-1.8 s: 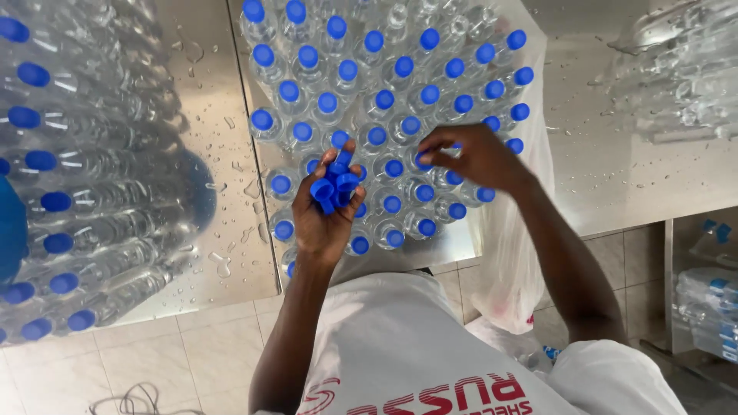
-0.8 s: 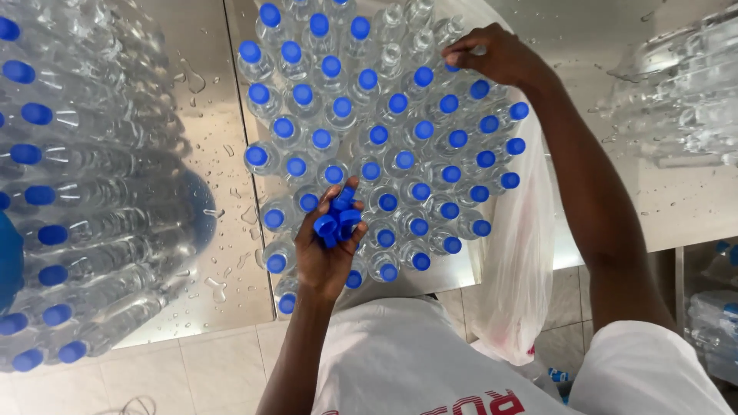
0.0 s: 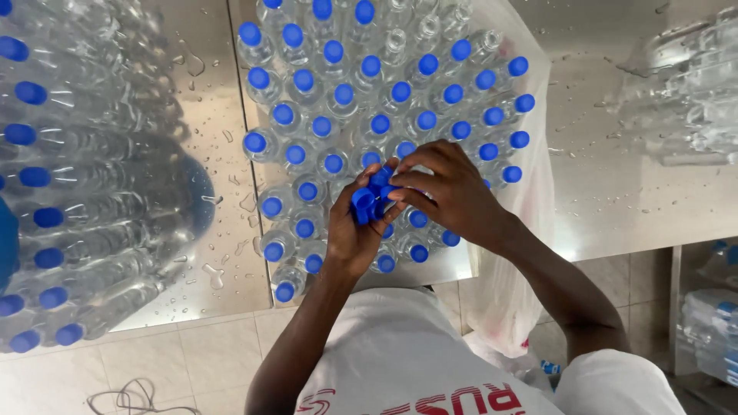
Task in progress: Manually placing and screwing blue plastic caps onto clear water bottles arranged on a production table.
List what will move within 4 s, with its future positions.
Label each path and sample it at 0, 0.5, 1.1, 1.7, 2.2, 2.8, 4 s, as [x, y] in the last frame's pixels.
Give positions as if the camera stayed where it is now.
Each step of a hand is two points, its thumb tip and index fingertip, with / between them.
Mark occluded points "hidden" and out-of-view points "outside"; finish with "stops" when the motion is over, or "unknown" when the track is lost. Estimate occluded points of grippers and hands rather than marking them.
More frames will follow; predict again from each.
handful of blue caps: [372, 197] [366, 201] [363, 196] [377, 194] [364, 196] [340, 206] [362, 207]
blue bottle cap: [392, 190] [498, 36] [492, 44] [496, 33] stops
blue bottle cap: hidden hidden hidden hidden [408, 87] [402, 35] [399, 33]
left hand: [364, 179]/[377, 166] [362, 180]/[374, 171] [356, 179]/[367, 171] [370, 173]/[384, 166] [357, 175]/[369, 168] [330, 185]/[341, 180] [357, 186]/[374, 167]
right hand: [393, 197]/[392, 184] [485, 46]/[492, 19] [489, 35]/[486, 29] [401, 160]/[393, 127] [407, 96]/[396, 76] [399, 53]/[393, 23] [374, 190]/[364, 183]

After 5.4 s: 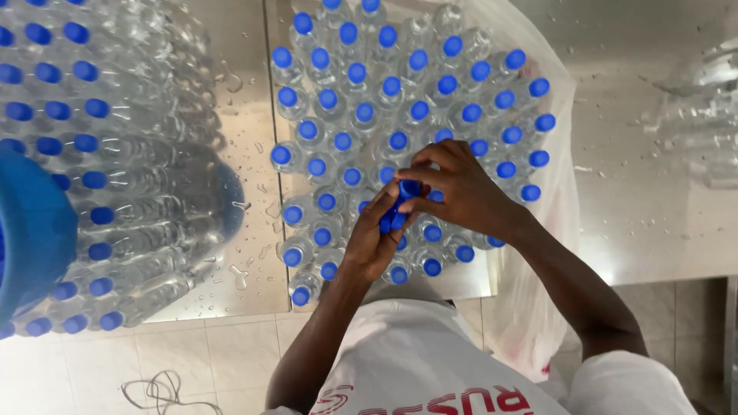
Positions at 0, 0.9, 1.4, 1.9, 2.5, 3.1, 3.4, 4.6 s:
handful of blue caps: [397, 210] [377, 222] [394, 209] [377, 220] [339, 248] [361, 242] [349, 244] [348, 217]
blue bottle cap: [409, 189] [481, 37] [488, 40] stops
blue bottle cap: hidden hidden hidden hidden hidden [364, 225] [391, 139] [418, 23]
left hand: [395, 188]/[408, 171] [374, 196]/[389, 178] [397, 188]/[402, 190] [379, 187]/[387, 180] [341, 222]/[346, 219] [348, 217]/[364, 179] [341, 204]/[365, 193] [339, 199]/[351, 203]
right hand: [402, 213]/[398, 177] [484, 30]/[476, 30] [409, 194]/[396, 159] [400, 86]/[390, 81] [384, 67]/[383, 62] [370, 224]/[350, 217] [399, 149]/[390, 121] [411, 28]/[409, 12]

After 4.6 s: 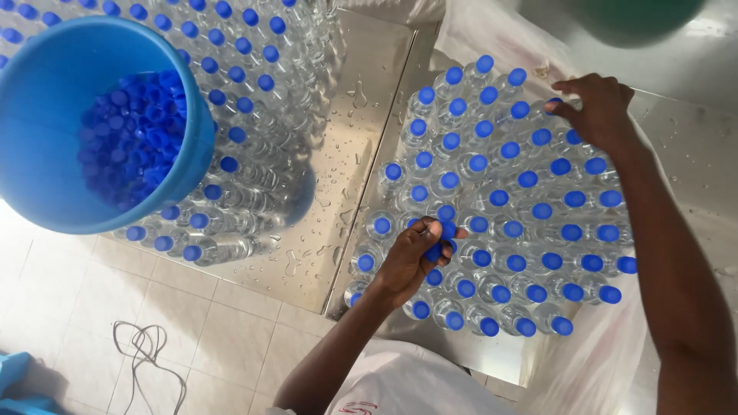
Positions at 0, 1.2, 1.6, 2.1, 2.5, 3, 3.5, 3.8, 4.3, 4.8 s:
blue bucket of caps: [104, 124] [104, 124] [103, 129] [143, 146] [30, 96] [58, 111] [47, 119] stops
blue bottle cap: hidden [592, 118] [590, 107] [579, 121] [567, 137] hidden hidden hidden hidden hidden
clear water bottle with blue cap: hidden hidden hidden hidden [379, 205] [379, 205] [379, 205] [381, 194] [299, 247] [269, 268]
left hand: [438, 225]/[444, 232] [124, 172]/[90, 155] [164, 206]/[153, 200] [157, 201]/[151, 201] [78, 166]/[71, 173] [75, 168]/[51, 170] [139, 312]/[149, 260] [290, 288]/[292, 255] [299, 301]/[278, 251] [305, 273]/[311, 240]
right hand: [546, 107]/[546, 93] [585, 101]/[589, 96] [583, 106]/[598, 86] [544, 275]/[551, 249] [540, 330]/[546, 306] [433, 280]/[435, 266] [375, 239]/[383, 218] [388, 177]/[396, 160] [333, 227]/[341, 208] [313, 234]/[322, 208]

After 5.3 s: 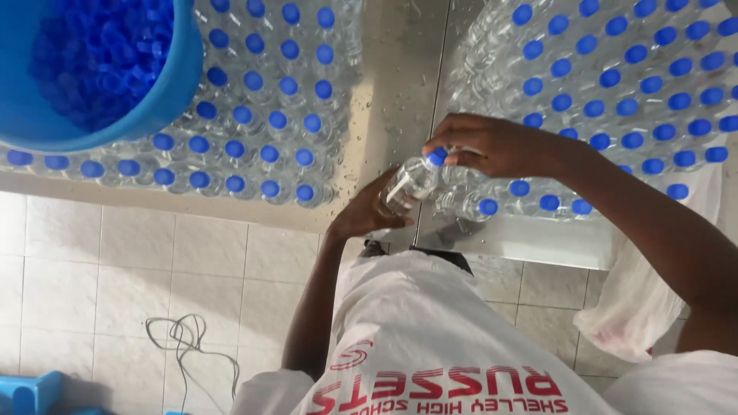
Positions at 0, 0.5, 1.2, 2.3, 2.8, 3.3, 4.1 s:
clear water bottle with blue cap: [409, 187] [485, 141] [428, 193] hidden hidden hidden hidden
clear water bottle with blue cap: [470, 205] [470, 205] [470, 205] [470, 205] [468, 214] [398, 160] [413, 170]
left hand: [412, 221]/[413, 163] [452, 208]/[456, 153] [395, 242]/[425, 249] [444, 227]/[444, 175] [466, 232]/[462, 204] [412, 189]/[393, 164] [417, 207]/[413, 162]
right hand: [446, 160]/[430, 151] [504, 138]/[508, 123] [472, 213]/[468, 186] unknown

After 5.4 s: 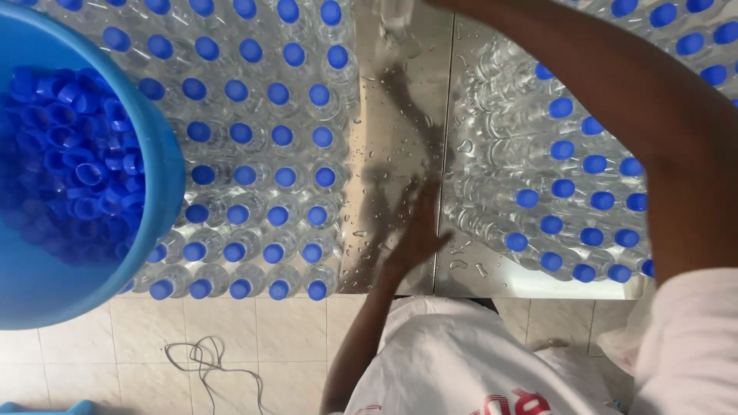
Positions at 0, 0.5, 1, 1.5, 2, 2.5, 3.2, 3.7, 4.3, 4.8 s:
clear water bottle with blue cap: [487, 227] [483, 236] [432, 224] [397, 229] [432, 263] [462, 346] [426, 162] hidden hidden hidden
clear water bottle with blue cap: [496, 190] [496, 190] [496, 190] [496, 190] [496, 190] [496, 190] [496, 190] [496, 190] [481, 201] [385, 222]
left hand: [455, 230]/[439, 176] [484, 252]/[469, 209] [445, 260]/[422, 219] [411, 235]/[402, 213] [435, 289]/[426, 245] [409, 340]/[444, 329] [431, 176]/[393, 143] [487, 231]/[458, 177] [477, 217]/[476, 179] [396, 222]/[397, 208]

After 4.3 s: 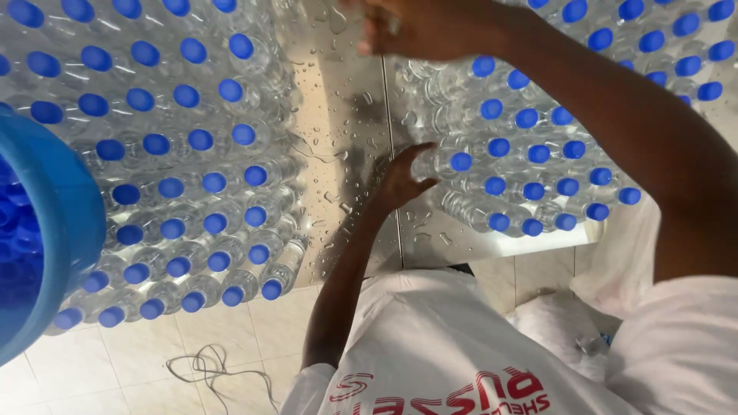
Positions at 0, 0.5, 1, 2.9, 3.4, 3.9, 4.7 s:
clear water bottle with blue cap: [436, 165] [337, 199] [360, 228] [344, 130] hidden hidden hidden
clear water bottle with blue cap: [470, 210] [470, 210] [470, 210] [470, 210] [470, 210] [472, 229] [338, 220]
left hand: [439, 181]/[432, 143] [354, 199]/[355, 185] [379, 242]/[364, 204] [377, 157]/[328, 122] [472, 248]/[445, 190] [472, 235]/[455, 208] [354, 215]/[350, 195]
right hand: [361, 47]/[366, 34] [416, 144]/[399, 125] [371, 181]/[352, 170] [345, 97]/[355, 84] unknown

